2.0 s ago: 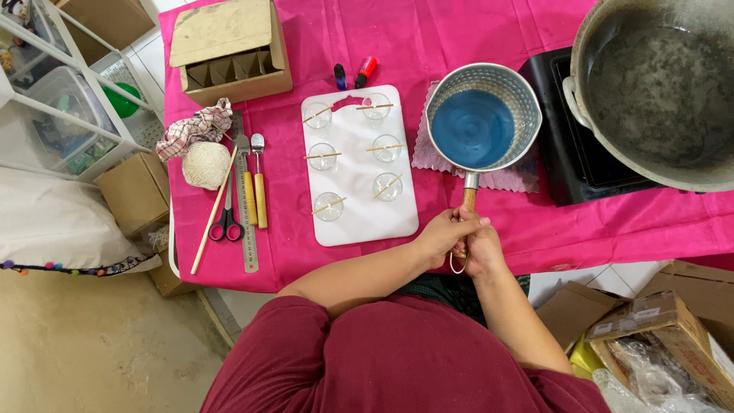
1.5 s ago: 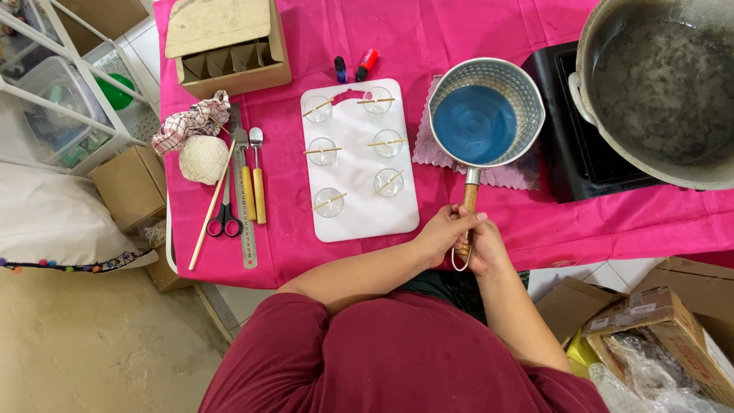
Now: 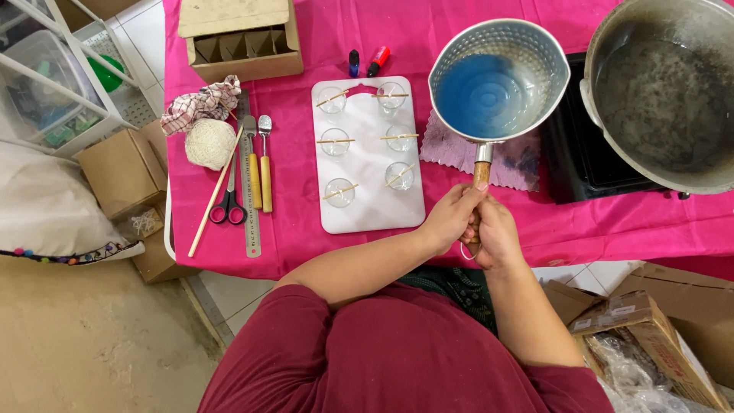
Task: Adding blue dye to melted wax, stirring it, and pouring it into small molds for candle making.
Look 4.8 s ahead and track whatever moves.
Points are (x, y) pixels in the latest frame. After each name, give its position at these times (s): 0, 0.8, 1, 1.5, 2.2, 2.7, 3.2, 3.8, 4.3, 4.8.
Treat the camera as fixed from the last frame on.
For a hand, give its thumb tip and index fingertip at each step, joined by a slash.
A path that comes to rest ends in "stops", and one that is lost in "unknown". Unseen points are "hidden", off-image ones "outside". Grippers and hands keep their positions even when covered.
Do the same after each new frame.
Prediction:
metal saucepan with wooden handle: (497, 86) (479, 67) (478, 66) (470, 67) (463, 69) (460, 65) (455, 63) (451, 62) stops
left hand: (483, 185)/(481, 196) (463, 171)/(476, 184) (463, 172)/(474, 185) (462, 174)/(472, 189) (461, 174)/(470, 191) (463, 170)/(472, 189) stops
right hand: (472, 201)/(463, 204) (470, 193)/(462, 198) (468, 192)/(461, 197) (463, 188)/(457, 195) (463, 184)/(457, 192) (463, 178)/(458, 187) stops

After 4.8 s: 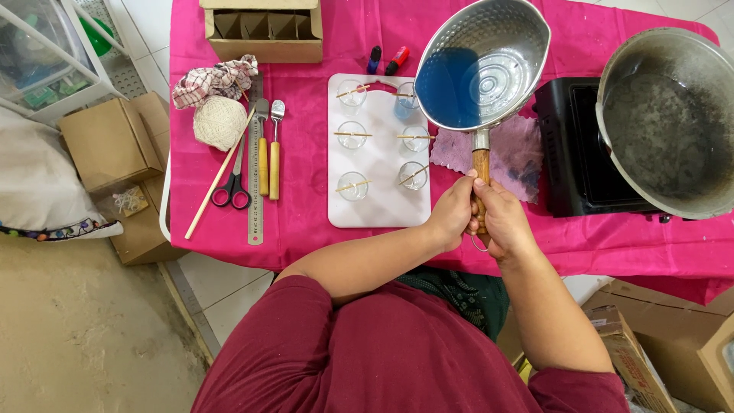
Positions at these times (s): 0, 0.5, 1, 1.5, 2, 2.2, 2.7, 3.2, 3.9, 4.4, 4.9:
metal saucepan with wooden handle: (482, 69) (481, 68) (480, 68) (480, 67) (477, 65) (474, 64) (469, 62) (479, 71) (507, 115) (504, 127) (505, 134)
left hand: (476, 172)/(481, 194) (475, 172)/(481, 194) (475, 171)/(481, 193) (475, 171)/(480, 193) (473, 169)/(477, 192) (470, 168)/(476, 191) (466, 167)/(474, 189) (475, 172)/(482, 188) (485, 199)/(485, 203) (476, 205)/(476, 212) (473, 209)/(471, 218)
right hand: (484, 178)/(477, 189) (484, 178)/(478, 189) (486, 176)/(478, 189) (487, 176)/(480, 189) (487, 174)/(479, 189) (484, 173)/(476, 188) (481, 170)/(473, 186) (480, 174)/(473, 190) (483, 194)/(475, 210) (478, 196)/(470, 212) (476, 200)/(467, 217)

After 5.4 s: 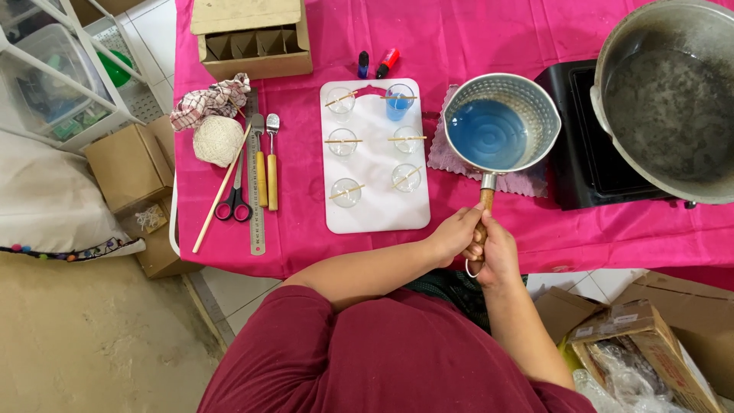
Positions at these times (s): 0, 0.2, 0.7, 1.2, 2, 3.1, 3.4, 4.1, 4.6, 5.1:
metal saucepan with wooden handle: (500, 126) (507, 119) (493, 65) (428, 56) (397, 57) (387, 61) (386, 60) (386, 58) stops
left hand: (483, 205)/(482, 214) (490, 201)/(490, 212) (482, 177)/(488, 184) (442, 166)/(456, 176) (425, 158)/(443, 174) (420, 157)/(437, 177) stops
right hand: (481, 201)/(472, 220) (490, 202)/(481, 220) (490, 188)/(482, 200) (445, 177)/(438, 182) (427, 172)/(423, 180) (420, 170)/(417, 177) stops

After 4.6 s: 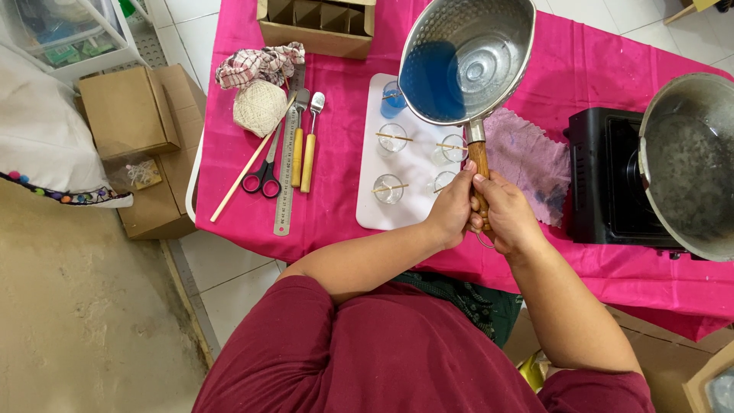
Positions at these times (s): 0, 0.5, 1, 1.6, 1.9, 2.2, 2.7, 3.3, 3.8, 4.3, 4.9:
metal saucepan with wooden handle: (467, 63) (472, 61) (501, 70) (548, 112) (554, 128) (554, 133) (548, 131) (540, 130) stops
left hand: (474, 164)/(480, 188) (474, 164)/(483, 184) (496, 178)/(502, 191) (540, 222)/(543, 233) (546, 234)/(554, 256) (546, 241)/(552, 263) (538, 237)/(543, 259) (533, 235)/(540, 256) stops
right hand: (476, 177)/(470, 183) (479, 176)/(474, 184) (499, 193)/(492, 198) (538, 234)/(531, 239) (542, 246)/(533, 248) (539, 249)/(531, 248) (537, 246)/(528, 245) (533, 247)/(523, 243) stops

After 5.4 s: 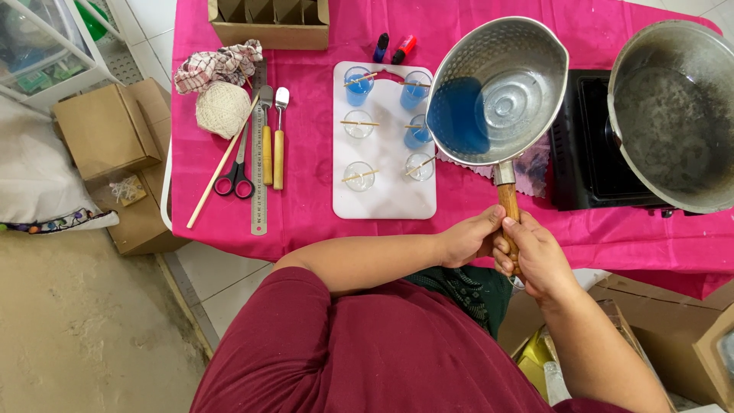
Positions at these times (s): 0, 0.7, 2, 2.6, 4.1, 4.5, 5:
metal saucepan with wooden handle: (497, 96) (498, 96) (498, 87) (448, 75) (412, 80) stops
left hand: (502, 205)/(513, 227) (503, 205)/(511, 227) (505, 204)/(517, 232) (467, 195)/(485, 215) (443, 193)/(462, 203) stops
right hand: (505, 219)/(496, 214) (506, 220)/(497, 217) (505, 213)/(496, 215) (472, 204)/(464, 206) (447, 203)/(443, 202) stops

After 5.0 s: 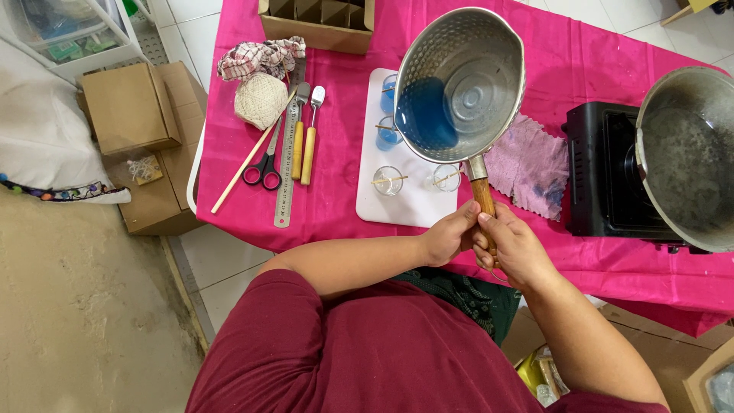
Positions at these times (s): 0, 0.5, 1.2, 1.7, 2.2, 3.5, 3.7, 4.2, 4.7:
metal saucepan with wooden handle: (461, 91) (462, 90) (462, 90) (463, 89) (488, 101) (532, 158) (529, 158) stops
left hand: (478, 203)/(493, 218) (479, 204)/(497, 216) (479, 204)/(495, 218) (480, 202)/(493, 220) (500, 217)/(509, 236) (538, 270)/(555, 266) stops
right hand: (479, 215)/(473, 211) (480, 215)/(474, 214) (480, 215)/(475, 213) (479, 214)/(475, 213) (499, 228)/(489, 223) (544, 281)/(531, 273) (542, 279)/(530, 272) stops

